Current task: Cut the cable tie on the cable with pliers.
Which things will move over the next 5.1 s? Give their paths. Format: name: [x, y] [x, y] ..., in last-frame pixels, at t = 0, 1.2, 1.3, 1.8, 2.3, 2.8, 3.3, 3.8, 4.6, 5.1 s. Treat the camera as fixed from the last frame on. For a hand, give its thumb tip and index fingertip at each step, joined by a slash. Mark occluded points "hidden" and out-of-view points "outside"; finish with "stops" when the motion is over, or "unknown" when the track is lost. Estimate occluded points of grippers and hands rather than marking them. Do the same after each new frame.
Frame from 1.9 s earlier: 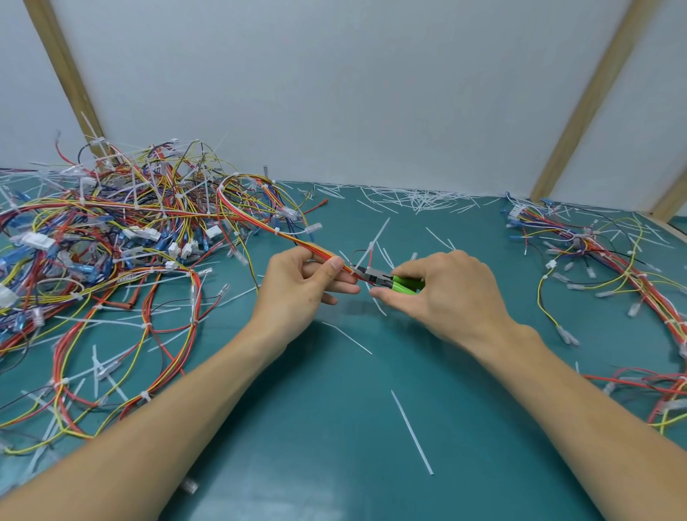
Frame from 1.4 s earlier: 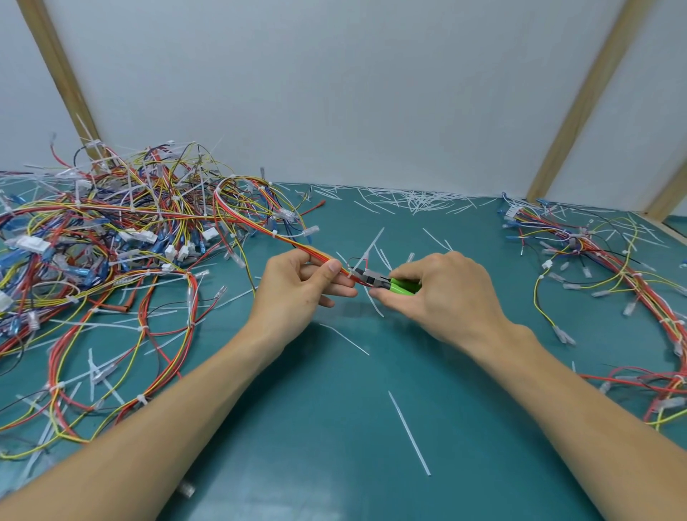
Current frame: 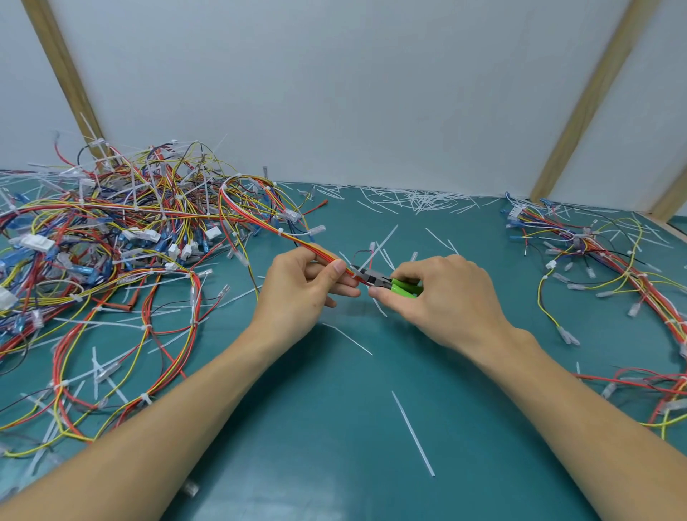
green-handled cutting pliers: [399, 287] [434, 263] [438, 263] [455, 260] [438, 259] [409, 272] [417, 268] [424, 267] [437, 248] [437, 252]
red and yellow wire harness: [292, 238] [274, 234] [270, 232] [242, 236] [257, 238] [350, 238] [358, 238] [358, 269] [372, 331] [360, 326]
left hand: [338, 260]/[342, 269] [313, 244]/[320, 256] [309, 243]/[317, 255] [290, 239]/[300, 251] [321, 248]/[327, 255] [385, 298]/[387, 315] [273, 213]/[278, 239] [292, 227]/[301, 237] [376, 293]/[387, 290] [361, 248]/[360, 276]
right hand: [371, 284]/[405, 298] [409, 257]/[411, 268] [412, 255]/[410, 261] [439, 240]/[431, 244] [411, 253]/[411, 262] [373, 272]/[371, 281] [378, 271]/[382, 273] [388, 264]/[389, 280] [404, 229]/[392, 242] [401, 248]/[388, 247]

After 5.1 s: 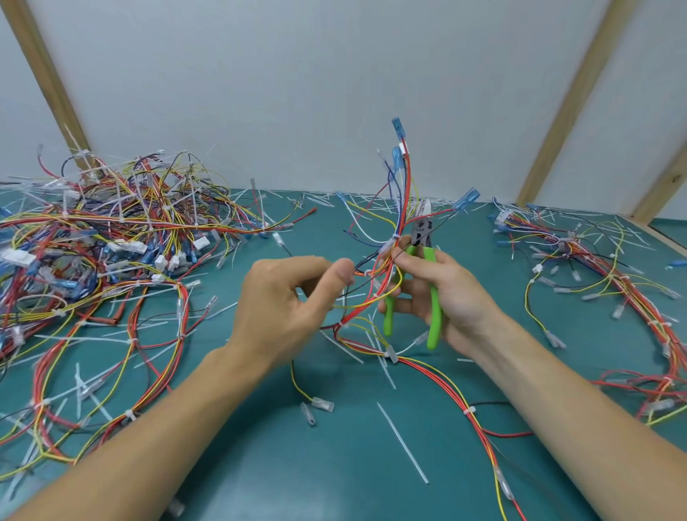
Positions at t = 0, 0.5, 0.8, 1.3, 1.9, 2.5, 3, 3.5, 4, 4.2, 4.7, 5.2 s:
green-handled cutting pliers: [424, 260] [417, 266] [417, 267] [460, 269] [455, 266] [460, 260] [445, 246] [461, 240] [437, 264] [427, 286] [458, 297] [458, 297]
red and yellow wire harness: [349, 335] [355, 354] [366, 362] [382, 333] [372, 319] [386, 307] [372, 307] [375, 321] [321, 305] [319, 303] [316, 305] [344, 241]
left hand: [347, 258]/[347, 285] [330, 253]/[321, 219] [306, 242]/[314, 231] [263, 230]/[286, 249] [340, 265]/[345, 262] [348, 289]/[351, 275] [338, 259]/[335, 255] [340, 268]/[344, 285] [279, 233]/[293, 242] [257, 224]/[267, 231] [257, 225]/[269, 228] [254, 219]/[268, 226]
right hand: [388, 257]/[376, 255] [387, 268]/[380, 269] [394, 277]/[384, 277] [429, 243]/[435, 255] [427, 241]/[427, 248] [447, 230]/[435, 232] [413, 240]/[395, 222] [464, 216]/[437, 213] [421, 264]/[435, 274] [404, 288]/[421, 276] [343, 340]/[343, 351] [392, 263]/[381, 270]

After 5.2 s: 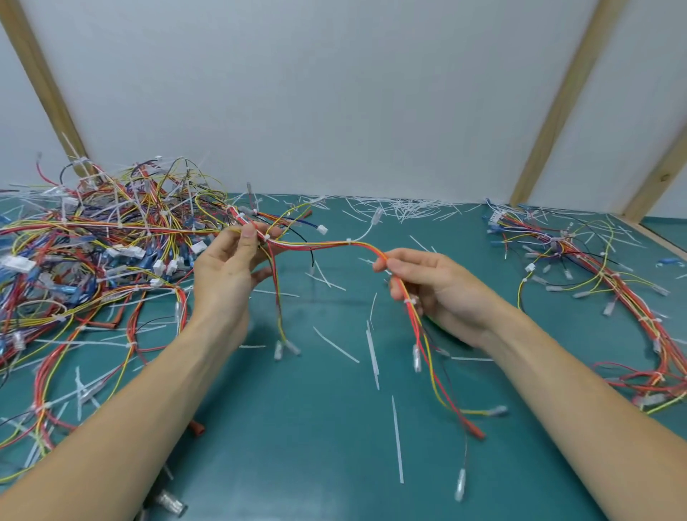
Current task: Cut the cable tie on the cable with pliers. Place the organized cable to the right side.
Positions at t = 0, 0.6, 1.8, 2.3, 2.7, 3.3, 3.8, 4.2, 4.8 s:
red and yellow wire harness: [338, 244] [371, 199] [302, 297] [369, 324] [415, 281] [464, 202] [599, 269] [627, 275] [573, 244]
left hand: [250, 223]/[264, 230] [272, 227]/[281, 230] [286, 269]/[304, 241] [313, 296]/[319, 291] [344, 268]/[345, 270] [418, 273]/[424, 292] [600, 333]/[585, 348] [540, 327]/[541, 317] [258, 263]/[261, 257]
right hand: [385, 264]/[375, 271] [453, 234]/[453, 227] [382, 279]/[376, 297] [292, 277]/[339, 295] [381, 174]/[365, 208] [469, 102]/[473, 103] [554, 188]/[556, 194] [561, 249]/[559, 242] [338, 230]/[332, 230]

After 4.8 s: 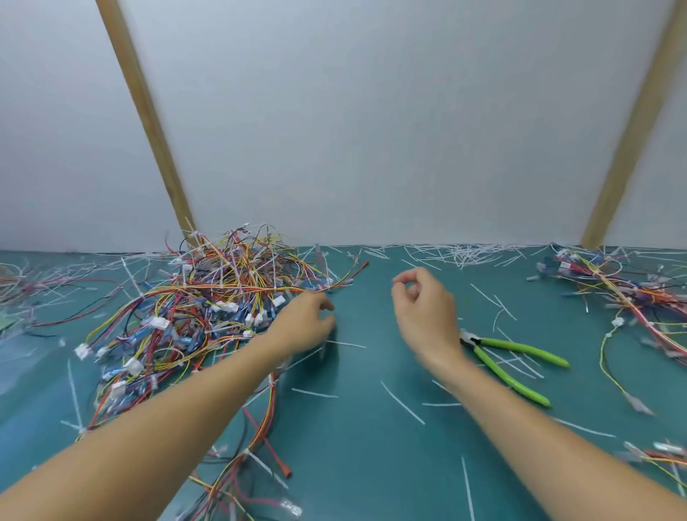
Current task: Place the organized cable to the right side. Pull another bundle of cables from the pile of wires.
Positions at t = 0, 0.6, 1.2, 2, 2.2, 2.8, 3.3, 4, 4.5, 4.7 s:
red and yellow wire harness: [215, 288] [203, 274] [283, 321] [357, 238] [421, 244] [427, 252] [445, 316] [447, 314] [430, 326] [428, 324]
left hand: [328, 316]/[330, 310] [265, 248]/[276, 243] [302, 271]/[320, 242] [283, 201]/[302, 203] [341, 227]/[346, 229] [383, 243]/[379, 249] [420, 296]/[435, 277] [404, 309]/[416, 317] [412, 301]/[416, 308] [409, 301]/[403, 308]
right hand: [399, 288]/[395, 288] [382, 321]/[377, 325] [339, 309]/[337, 311] [344, 291]/[331, 292] [433, 283]/[416, 276] [456, 262]/[442, 202] [445, 309]/[449, 334] [453, 315]/[455, 302] [435, 326]/[445, 306] [437, 326]/[453, 291]

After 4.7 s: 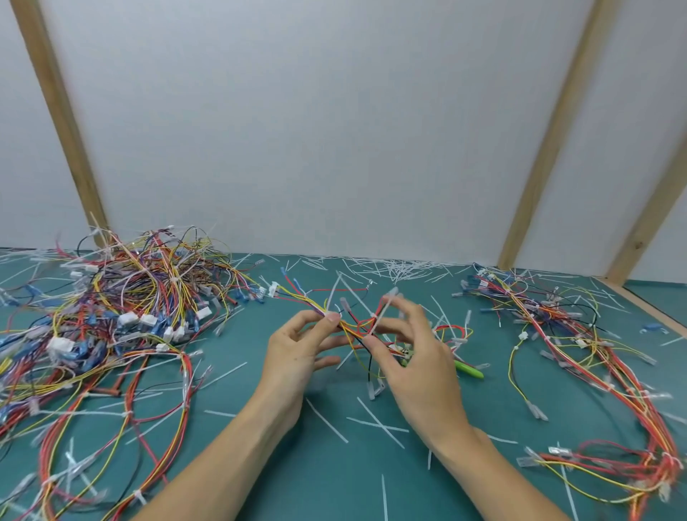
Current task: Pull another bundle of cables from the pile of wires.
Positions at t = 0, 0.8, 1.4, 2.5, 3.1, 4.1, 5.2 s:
green-handled cutting pliers: [465, 367] [465, 367] [465, 367] [465, 367] [465, 367] [411, 359] [498, 386]
red and yellow wire harness: [360, 336] [356, 340] [351, 340] [352, 336] [364, 291] [316, 313] [334, 323]
left hand: [339, 313]/[333, 320] [329, 309]/[334, 306] [333, 318]/[341, 314] [300, 299]/[309, 290] [304, 315]/[310, 297] [289, 299]/[292, 305] [329, 311]/[341, 308]
right hand: [365, 339]/[382, 304] [351, 358]/[359, 347] [359, 342]/[359, 343] [365, 350]/[370, 349] [384, 335]/[375, 324] [389, 363]/[430, 302] [379, 331]/[371, 338]

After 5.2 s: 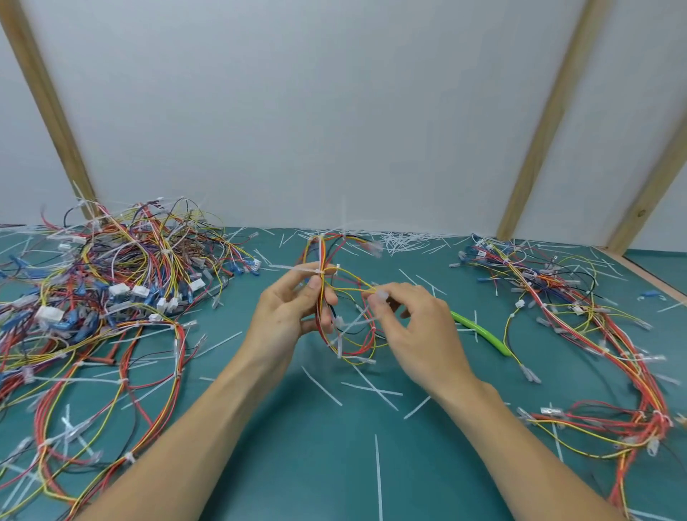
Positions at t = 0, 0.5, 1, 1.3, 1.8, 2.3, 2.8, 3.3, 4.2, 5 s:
red and yellow wire harness: [327, 290] [319, 289] [323, 283] [349, 264] [352, 241] [344, 261] [333, 272] [342, 267] [355, 259] [308, 277]
left hand: [322, 277]/[334, 275] [318, 285]/[321, 260] [298, 271]/[302, 256] [298, 266]/[302, 260] [365, 323]/[374, 302] [322, 301]/[325, 309] [320, 300]/[325, 305] [365, 318]/[370, 306] [315, 328]/[322, 302] [334, 288]/[337, 291]
right hand: [373, 297]/[366, 304] [361, 332]/[341, 309] [369, 307]/[366, 308] [396, 280]/[393, 290] [402, 269]/[391, 289] [391, 273]/[380, 302] [370, 297]/[358, 309] [373, 299]/[362, 307] [401, 285]/[390, 286] [350, 324]/[338, 335]

